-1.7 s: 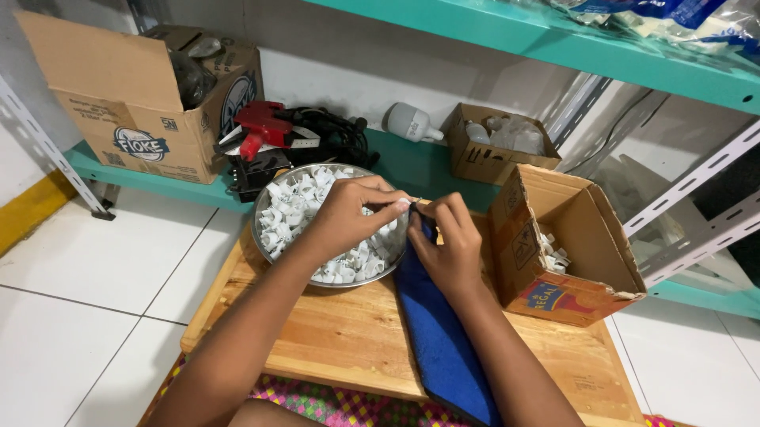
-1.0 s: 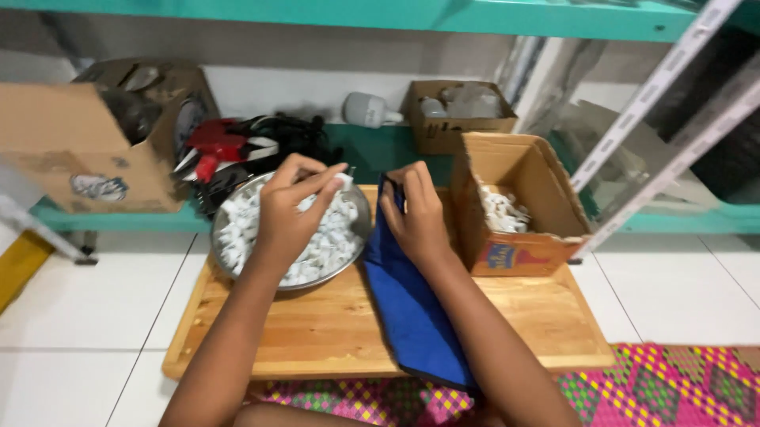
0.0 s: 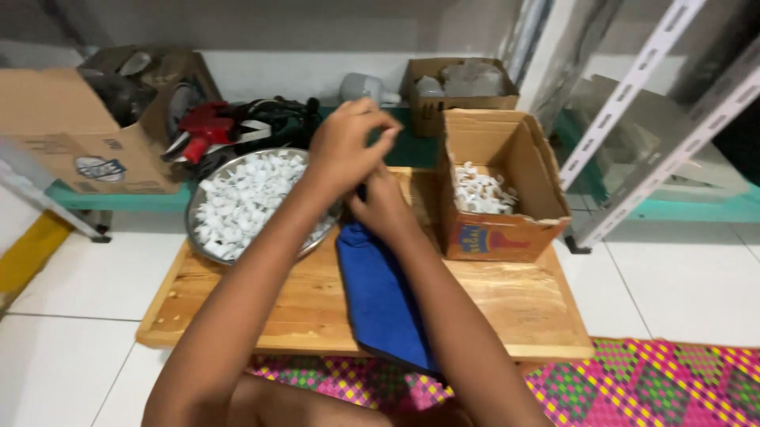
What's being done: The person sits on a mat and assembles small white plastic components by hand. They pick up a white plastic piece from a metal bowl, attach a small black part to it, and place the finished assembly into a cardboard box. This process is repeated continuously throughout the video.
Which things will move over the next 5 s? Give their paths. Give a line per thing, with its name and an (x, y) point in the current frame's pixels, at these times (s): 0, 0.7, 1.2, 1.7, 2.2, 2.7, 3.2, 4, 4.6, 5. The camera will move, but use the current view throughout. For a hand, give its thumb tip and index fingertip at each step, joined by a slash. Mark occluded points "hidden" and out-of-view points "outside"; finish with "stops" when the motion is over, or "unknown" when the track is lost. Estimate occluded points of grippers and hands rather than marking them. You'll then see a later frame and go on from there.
blue cloth with black edging: (382, 291) (373, 287) (374, 289) (369, 291) (365, 286) (351, 289) (350, 284) (361, 282) (350, 282) (358, 281)
left hand: (391, 135)/(392, 134) (292, 190)/(292, 186) (294, 189)/(297, 180) (306, 195)/(301, 195) (306, 180)/(302, 160) (309, 179)/(307, 151) (311, 182)/(309, 157) stops
right hand: (348, 197)/(350, 166) (336, 177)/(332, 172) (327, 183)/(320, 176) (325, 186)/(319, 176) (321, 172)/(318, 166) (308, 183)/(309, 179) (310, 176)/(308, 172) (322, 177)/(322, 170) (309, 175)/(306, 171) (317, 179)/(312, 172)

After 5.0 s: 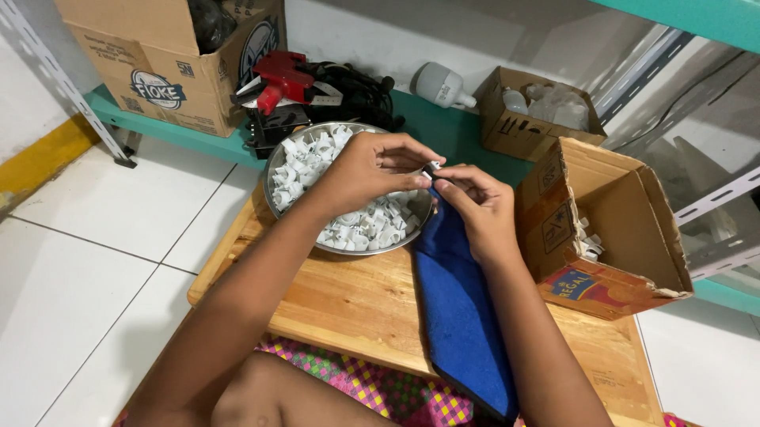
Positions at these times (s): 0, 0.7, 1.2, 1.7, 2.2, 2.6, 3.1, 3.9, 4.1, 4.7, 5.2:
left hand: (429, 189)/(434, 159) (426, 186)/(427, 163) (429, 188)/(429, 161) (430, 186)/(434, 158) (421, 160)/(432, 147) (424, 169)/(431, 157) (424, 167)/(431, 157) (424, 171)/(431, 162) (430, 179)/(436, 172) (424, 170)/(429, 160) (421, 168)/(431, 162)
right hand: (436, 184)/(433, 175) (433, 181)/(435, 177) (427, 185)/(432, 178) (444, 181)/(442, 172) (446, 178)/(450, 166) (446, 174)/(450, 165) (441, 178)/(450, 174) (439, 177)/(448, 174) (450, 174)/(457, 170) (432, 187)/(443, 185) (441, 180)/(449, 170)

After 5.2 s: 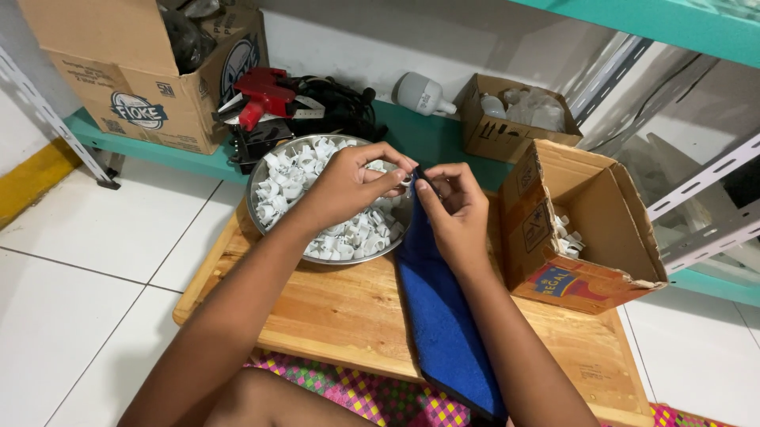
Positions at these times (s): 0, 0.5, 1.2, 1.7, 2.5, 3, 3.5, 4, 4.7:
left hand: (399, 175)/(409, 169) (405, 183)/(405, 167) (407, 181)/(405, 169) (409, 191)/(405, 180) (410, 193)/(411, 188) (405, 178)/(411, 173) stops
right hand: (420, 186)/(427, 177) (421, 186)/(429, 176) (410, 187)/(422, 182) (418, 187)/(426, 181) (426, 182)/(434, 179) (412, 192)/(424, 189) (417, 194)/(425, 188) (412, 194)/(417, 189) (418, 194)/(418, 191)

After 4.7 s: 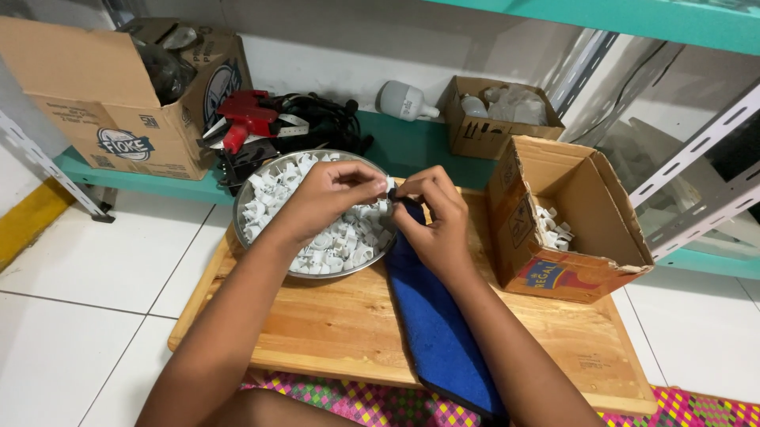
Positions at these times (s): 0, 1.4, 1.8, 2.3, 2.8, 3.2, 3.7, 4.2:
blue cloth with black edging: (435, 316) (434, 315) (434, 317) (433, 318) (442, 313) (434, 331) (438, 332) (432, 314)
small white plastic clip: (389, 184) (387, 183) (382, 187) (385, 189) (397, 191) (511, 215) hidden hidden
left hand: (384, 186)/(388, 182) (380, 189)/(389, 194) (376, 193)/(384, 201) (380, 194)/(388, 201) (389, 186)/(390, 198) (502, 214)/(526, 197) (585, 211)/(582, 208) (402, 172)/(407, 171)
right hand: (396, 201)/(394, 198) (400, 194)/(398, 191) (389, 204)/(382, 205) (390, 206)/(383, 208) (423, 184)/(417, 183) (431, 194)/(434, 186) (415, 191)/(423, 185) (424, 190)/(430, 182)

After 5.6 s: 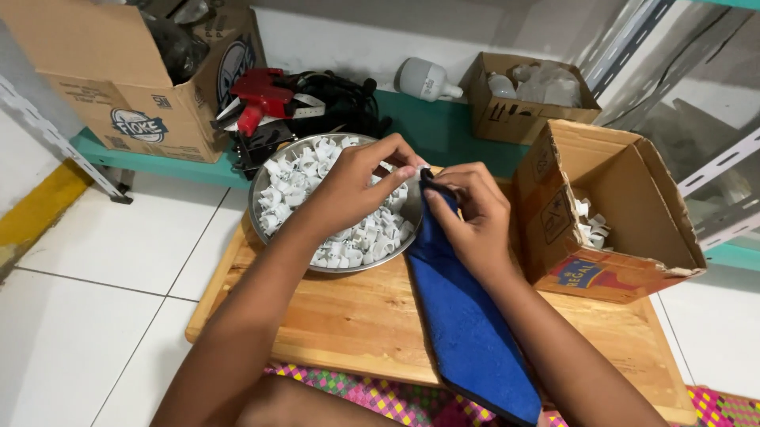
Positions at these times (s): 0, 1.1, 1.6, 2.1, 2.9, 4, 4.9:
small white plastic clip: (420, 171) (426, 178) (430, 181) (426, 187) (430, 182) (423, 181) (420, 175)
left hand: (411, 169)/(413, 170) (417, 189)/(413, 183) (425, 193)/(432, 161) (423, 195)/(430, 159) (425, 196)/(430, 154) (419, 195)/(426, 159) (407, 175)/(415, 161)
right hand: (426, 192)/(435, 186) (434, 196)/(427, 187) (430, 199)/(433, 190) (435, 187)/(440, 190) (433, 196)/(429, 188) (430, 195)/(428, 189) (433, 186)/(443, 173)

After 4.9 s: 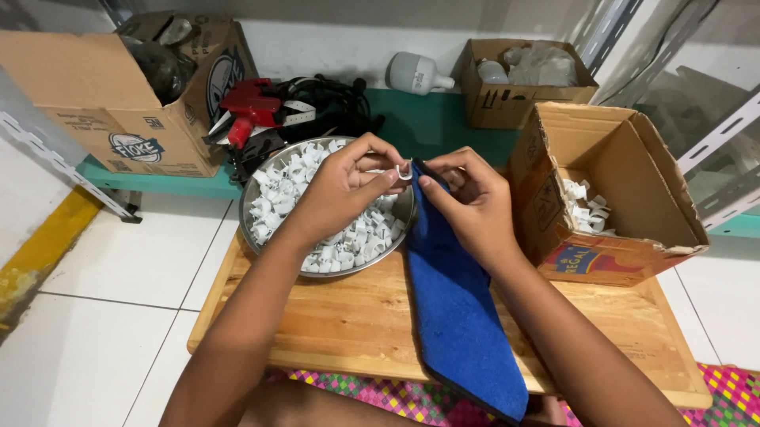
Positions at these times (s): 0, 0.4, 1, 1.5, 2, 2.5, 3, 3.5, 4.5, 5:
small white plastic clip: (405, 171) (415, 182) (412, 181) (410, 178) (412, 178) (409, 177) (407, 176) (400, 181) (407, 181) (408, 182)
left hand: (392, 172)/(399, 158) (407, 193)/(408, 173) (404, 192)/(405, 176) (400, 187)/(405, 174) (403, 190)/(406, 172) (400, 190)/(403, 177) (397, 181)/(404, 167) (392, 175)/(407, 169) (397, 182)/(401, 178) (396, 182)/(404, 178)
right hand: (421, 180)/(429, 166) (426, 175)/(433, 162) (426, 176)/(433, 169) (420, 183)/(427, 179) (421, 184)/(432, 182) (419, 181)/(429, 179) (419, 184)/(426, 178) (410, 189)/(420, 186) (408, 196)/(416, 193) (404, 202)/(411, 199)

